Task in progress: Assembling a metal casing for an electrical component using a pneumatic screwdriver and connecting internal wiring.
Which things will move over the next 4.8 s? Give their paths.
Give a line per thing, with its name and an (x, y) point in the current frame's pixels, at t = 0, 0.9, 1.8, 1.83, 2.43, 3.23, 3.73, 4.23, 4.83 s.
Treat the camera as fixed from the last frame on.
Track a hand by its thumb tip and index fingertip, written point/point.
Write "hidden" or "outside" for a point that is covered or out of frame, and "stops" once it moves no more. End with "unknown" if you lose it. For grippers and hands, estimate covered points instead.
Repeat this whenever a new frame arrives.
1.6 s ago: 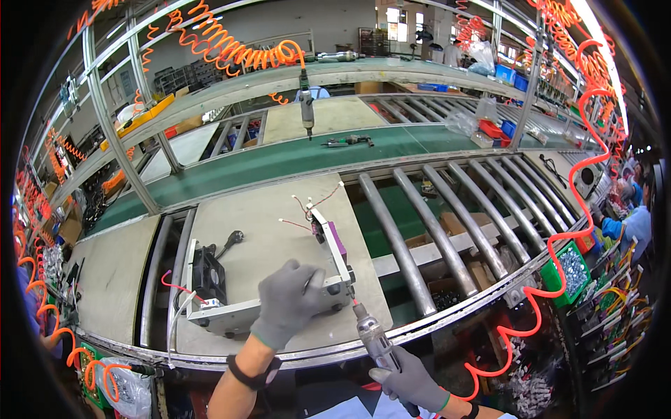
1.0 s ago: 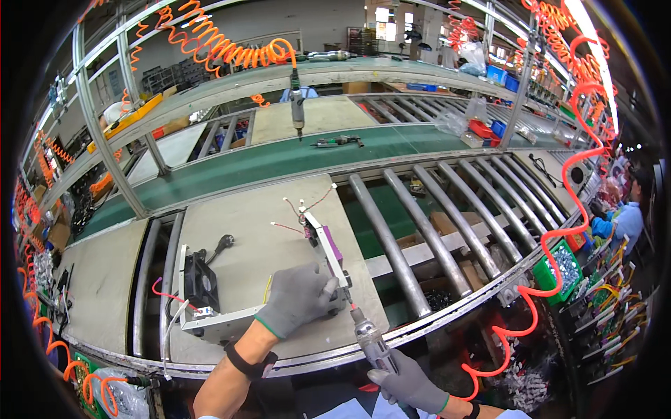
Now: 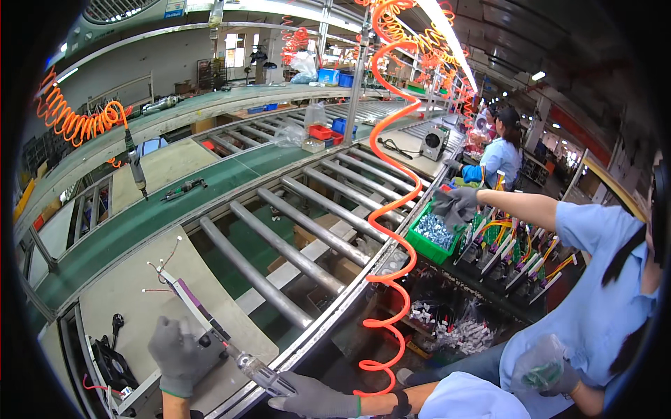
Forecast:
gray metal casing with fan and wires: (157, 385) (223, 353) (223, 353) (223, 353) (223, 353) (223, 353) (163, 370) (164, 370) (187, 374)
silver pneumatic screwdriver with red-orange hose: (264, 377) (302, 397) (299, 393) (300, 394) (300, 382) (303, 384) (288, 378) (275, 378) (293, 394)
left hand: (182, 325)/(182, 331) (224, 362)/(229, 358) (234, 363)/(237, 356) (233, 364)/(237, 356) (247, 350)/(258, 350) (250, 362)/(257, 359) (208, 334)/(202, 340) (218, 333)/(205, 349) (225, 349)/(212, 362)
right hand: (271, 403)/(269, 384) outside/(306, 413) outside/(305, 414) outside/(305, 414) outside/(309, 407) (302, 415)/(303, 402) (303, 403)/(306, 394) (290, 403)/(292, 396) (292, 418)/(296, 407)

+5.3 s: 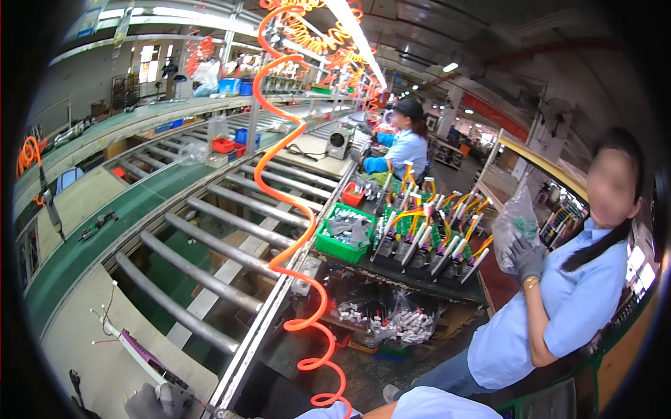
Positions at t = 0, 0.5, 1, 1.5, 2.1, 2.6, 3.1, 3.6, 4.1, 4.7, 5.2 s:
gray metal casing with fan and wires: (152, 396) (157, 381) (130, 392) (130, 347) stops
silver pneumatic screwdriver with red-orange hose: (228, 415) (262, 413) (295, 408) (320, 307) (316, 288) stops
spare pair of gray gloves: (349, 227) (349, 227) (349, 227) (349, 227) (349, 227) (349, 227) (349, 227) (349, 227) (343, 218) (345, 227) (373, 198)
left hand: (167, 388)/(158, 402) (168, 385)/(157, 397) (138, 370)/(127, 368) (223, 412)/(208, 400) (219, 407)/(210, 400) (228, 409)/(217, 398) stops
right hand: outside outside (324, 416)/(304, 400) (320, 318)/(325, 300) (302, 312)/(304, 305) (382, 409)/(387, 404) (398, 301)/(397, 295) (351, 228)/(347, 222) (346, 222)/(351, 219) (333, 234)/(337, 226) (373, 201)/(373, 197)

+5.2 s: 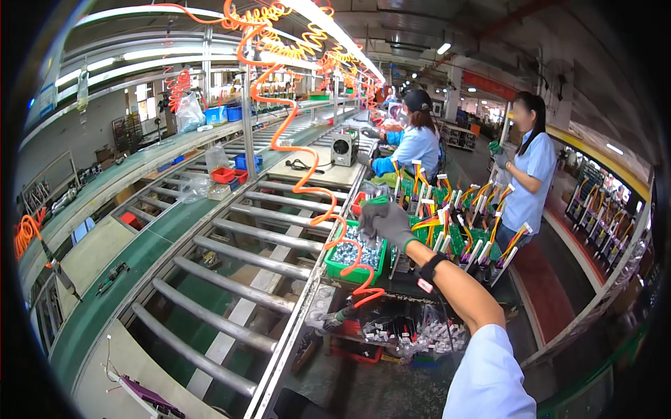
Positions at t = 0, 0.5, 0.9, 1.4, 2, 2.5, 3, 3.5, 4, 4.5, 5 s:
spare pair of gray gloves: (373, 218) (353, 327) outside outside outside outside outside hidden outside hidden hidden
left hand: outside outside outside/(268, 418) outside outside outside outside outside outside unknown
right hand: (378, 217)/(378, 210) (367, 316)/(358, 305) outside outside outside outside outside outside unknown

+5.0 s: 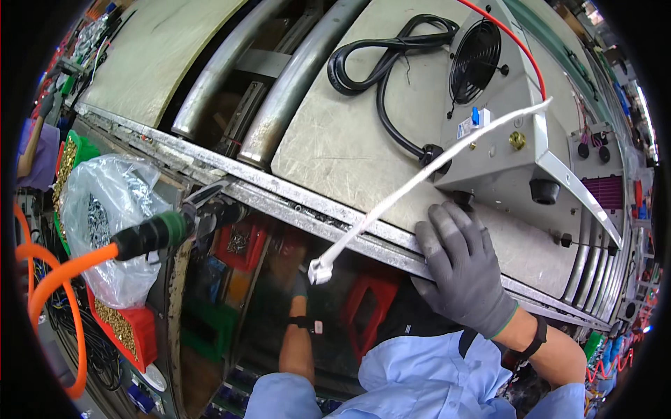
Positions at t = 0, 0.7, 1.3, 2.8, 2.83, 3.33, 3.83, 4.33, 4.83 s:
left hand: (292, 266)/(284, 266) (291, 287)/(288, 289) (429, 188)/(425, 189) (376, 259)/(375, 257) (365, 270)/(364, 267) (316, 271)/(306, 262) (319, 262)/(314, 256) (321, 272)/(318, 264) (428, 316)/(431, 288)
right hand: (425, 271)/(423, 227) (421, 273)/(425, 246) (416, 292)/(408, 243) (418, 274)/(411, 227) (419, 266)/(411, 216) (467, 296)/(478, 264) (474, 297)/(485, 267) (459, 300)/(470, 265) (472, 304)/(490, 271)

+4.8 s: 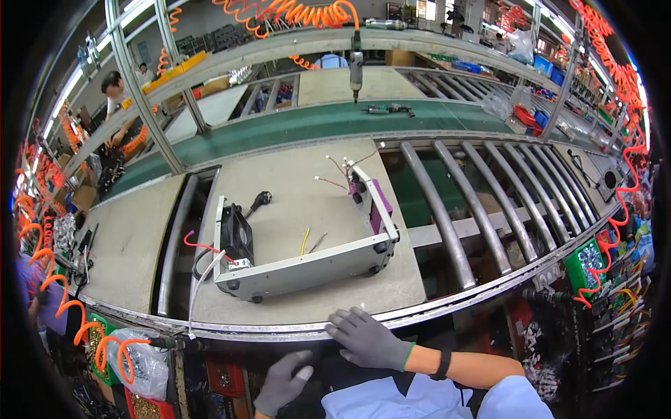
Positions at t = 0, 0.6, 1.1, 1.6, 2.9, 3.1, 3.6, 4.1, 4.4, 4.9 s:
gray metal casing with fan and wires: (309, 270) (323, 268) (353, 288) (371, 263) (363, 274) stops
circuit board with blue capacitors: hidden hidden hidden hidden outside (281, 416) (353, 272) (355, 271) (356, 270) (345, 275)
left hand: (312, 370)/(308, 354) (287, 278)/(273, 270) (327, 321)/(320, 313) (357, 306)/(347, 293) unknown
right hand: (345, 351)/(331, 326) (424, 333)/(426, 305) (416, 348)/(409, 329) (382, 297)/(377, 285) (401, 301)/(394, 279) (386, 310)/(381, 295) (390, 314)/(387, 303) (391, 313)/(389, 303) (393, 314)/(389, 303) (338, 248)/(336, 211)

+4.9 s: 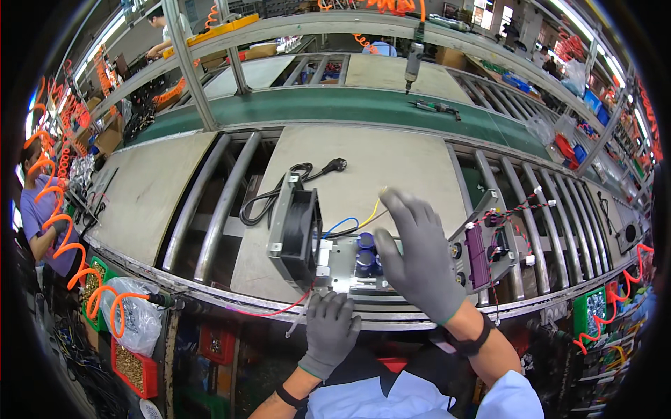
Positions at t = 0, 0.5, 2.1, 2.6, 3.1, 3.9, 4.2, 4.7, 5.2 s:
gray pneumatic screwdriver with orange hose: (413, 63) (413, 63) (436, 70) (431, 77) (404, 121) hidden hidden (475, 275) (472, 260)
small round white dish of screws: (149, 411) (149, 411) (149, 411) (149, 411) (149, 411) (151, 417) (208, 405) (381, 327) (382, 315)
left hand: (356, 317)/(349, 299) (358, 315)/(352, 300) (360, 331)/(358, 318) (378, 319)/(375, 308) (223, 383)/(218, 381) (164, 408)/(141, 418) (235, 397)/(190, 389) (395, 333)/(376, 299) (392, 327)/(379, 291)
right hand: (378, 236)/(386, 198) (362, 215)/(370, 199) (448, 103)/(455, 102) (404, 55)/(406, 55) (406, 89)/(403, 84) (443, 265)/(440, 250) (445, 270)/(446, 249) (443, 281)/(451, 265) (447, 264)/(456, 253)

